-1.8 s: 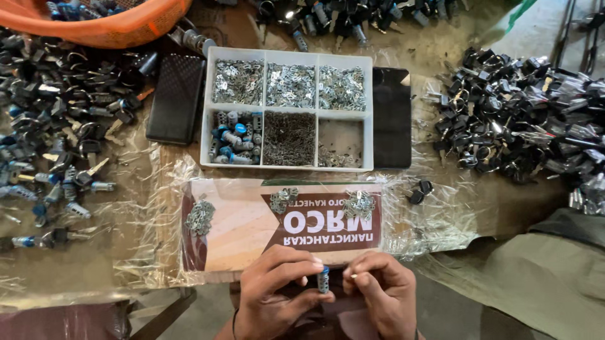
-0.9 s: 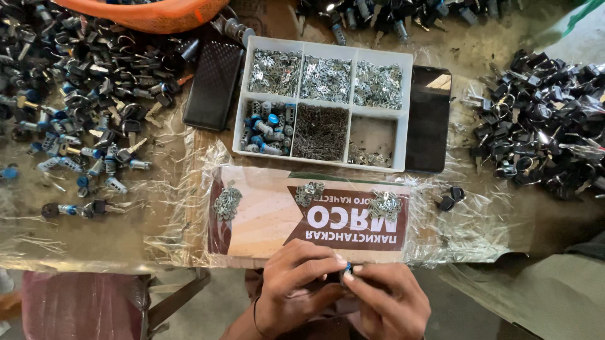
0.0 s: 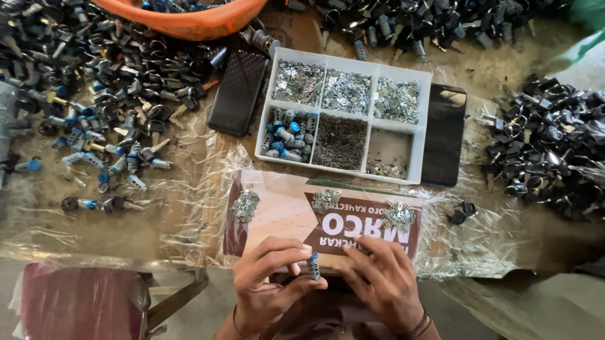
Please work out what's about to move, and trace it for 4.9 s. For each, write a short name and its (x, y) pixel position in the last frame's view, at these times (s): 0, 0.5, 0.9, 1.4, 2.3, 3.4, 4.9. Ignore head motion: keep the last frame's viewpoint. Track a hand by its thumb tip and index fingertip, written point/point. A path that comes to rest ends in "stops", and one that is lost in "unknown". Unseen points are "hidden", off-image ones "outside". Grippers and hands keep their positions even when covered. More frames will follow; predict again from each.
blue-capped lock cylinder: (314, 266) (353, 283) (355, 287) (357, 287) (357, 281) (356, 291) (215, 269)
left hand: (323, 283)/(307, 255) (361, 302)/(348, 268) (359, 299)/(348, 268) (361, 297)/(351, 273) (365, 298)/(353, 264) (362, 307)/(351, 273) (229, 281)/(200, 259)
right hand: (341, 269)/(347, 246) (373, 280)/(376, 266) (373, 296)/(373, 289) (364, 298)/(364, 289) (360, 273)/(389, 246) (384, 299)/(394, 295) (248, 258)/(259, 211)

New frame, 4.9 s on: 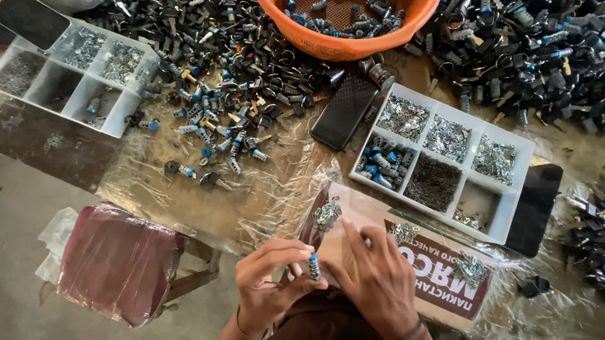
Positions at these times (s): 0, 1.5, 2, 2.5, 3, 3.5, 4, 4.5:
blue-capped lock cylinder: (314, 267) (419, 321) (432, 302) (450, 307) (456, 317) (446, 317) (395, 303) (373, 277)
black-headed keys on a ring: (534, 287) (534, 287) (534, 287) (499, 337) (459, 326) (435, 319) (420, 316) (437, 305)
left hand: (321, 282)/(305, 254) (425, 336)/(437, 311) (423, 308)/(433, 298) (450, 317)/(456, 300) (454, 320)/(461, 311) (440, 318)/(445, 309) (383, 300)/(397, 301) (367, 275)/(370, 270)
right hand: (326, 264)/(349, 224) (418, 327)/(424, 314) (561, 312)/(586, 299) outside/(539, 339) (478, 338)/(491, 320) (456, 332)/(462, 314) (439, 328)/(441, 316) (454, 317)/(460, 305)

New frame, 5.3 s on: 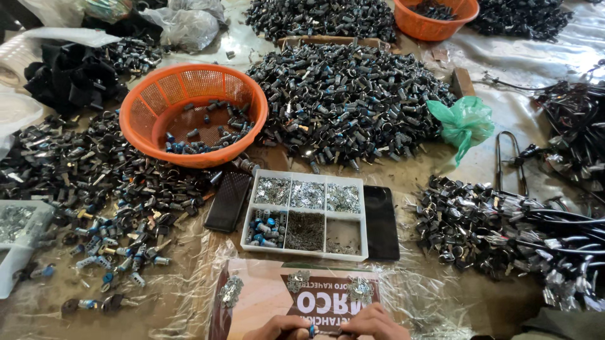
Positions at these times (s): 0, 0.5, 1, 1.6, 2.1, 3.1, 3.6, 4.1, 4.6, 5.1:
blue-capped lock cylinder: (306, 331) (313, 335) (320, 313) (318, 314) hidden hidden hidden hidden hidden hidden
blue-capped lock cylinder: hidden hidden hidden hidden hidden (308, 233) (294, 220) (290, 214) (291, 212) (289, 218)
left hand: (305, 328)/(302, 321) outside/(304, 331) (320, 323)/(308, 293) (316, 320)/(307, 303) (265, 276)/(261, 264) (304, 243)/(307, 233) (296, 231)/(291, 205) (294, 226)/(288, 202) (293, 225)/(285, 200) (298, 225)/(288, 205)
right hand: (345, 334)/(345, 323) (333, 328)/(331, 319) (339, 321)/(340, 305) (337, 316)/(335, 308) (346, 224)/(351, 203) (315, 242)/(316, 236) (320, 227)/(321, 219) (308, 213)/(310, 210) (302, 218)/(302, 218) (304, 216)/(303, 217)

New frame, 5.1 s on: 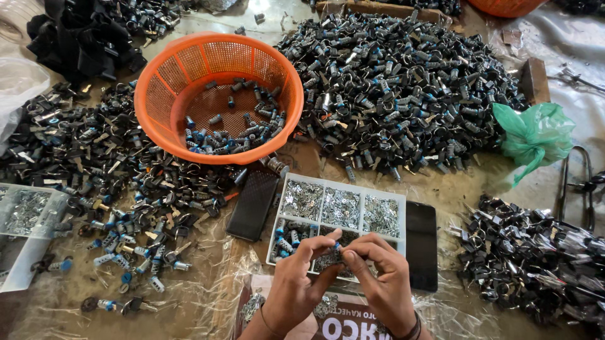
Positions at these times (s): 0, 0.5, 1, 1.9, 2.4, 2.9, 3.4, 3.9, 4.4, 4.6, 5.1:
right hand: (347, 255)/(345, 254) (349, 257)/(348, 256) (344, 246)/(351, 237) (338, 242)/(342, 237) (341, 246)/(339, 250) (338, 253)/(339, 249) (345, 244)/(346, 239) (342, 250)/(340, 252) stops

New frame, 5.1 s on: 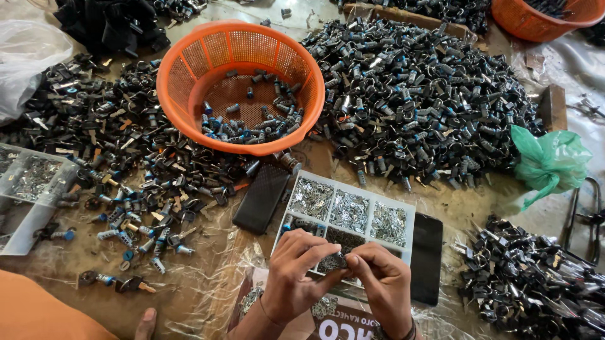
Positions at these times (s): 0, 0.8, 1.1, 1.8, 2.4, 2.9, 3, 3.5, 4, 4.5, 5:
right hand: (352, 257)/(347, 259) (350, 244)/(354, 237) (347, 247)/(351, 239) (345, 258)/(345, 254) (347, 264)/(347, 260) (351, 253)/(354, 247) (345, 251)/(351, 239) (343, 246)/(344, 236) (345, 248)/(348, 244) (338, 247)/(339, 239) (346, 256)/(344, 254)

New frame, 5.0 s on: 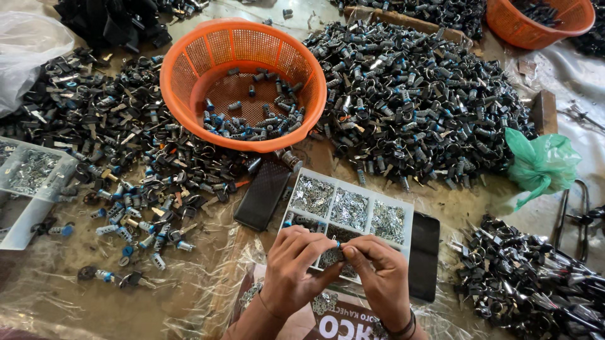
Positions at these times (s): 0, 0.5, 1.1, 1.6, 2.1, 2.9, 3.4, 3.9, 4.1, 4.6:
blue-capped lock cylinder: (333, 255) (334, 254) (339, 256) (336, 255) (338, 255) (344, 255) (339, 264) (332, 269) (325, 294) outside
black-headed keys on a ring: hidden hidden hidden hidden hidden (519, 235) (498, 288) outside outside hidden
left hand: (340, 262)/(331, 241) (340, 262)/(332, 243) (345, 269)/(334, 243) (340, 267)/(332, 240) (343, 266)/(336, 239) (349, 266)/(342, 241) (347, 274)/(338, 249) (340, 278)/(326, 255) (333, 307)/(320, 284) outside
right hand: (348, 251)/(346, 249) (342, 256)/(343, 251) (349, 255)/(346, 251) (417, 244)/(419, 235) (498, 239)/(497, 236) (512, 244)/(523, 235) unknown

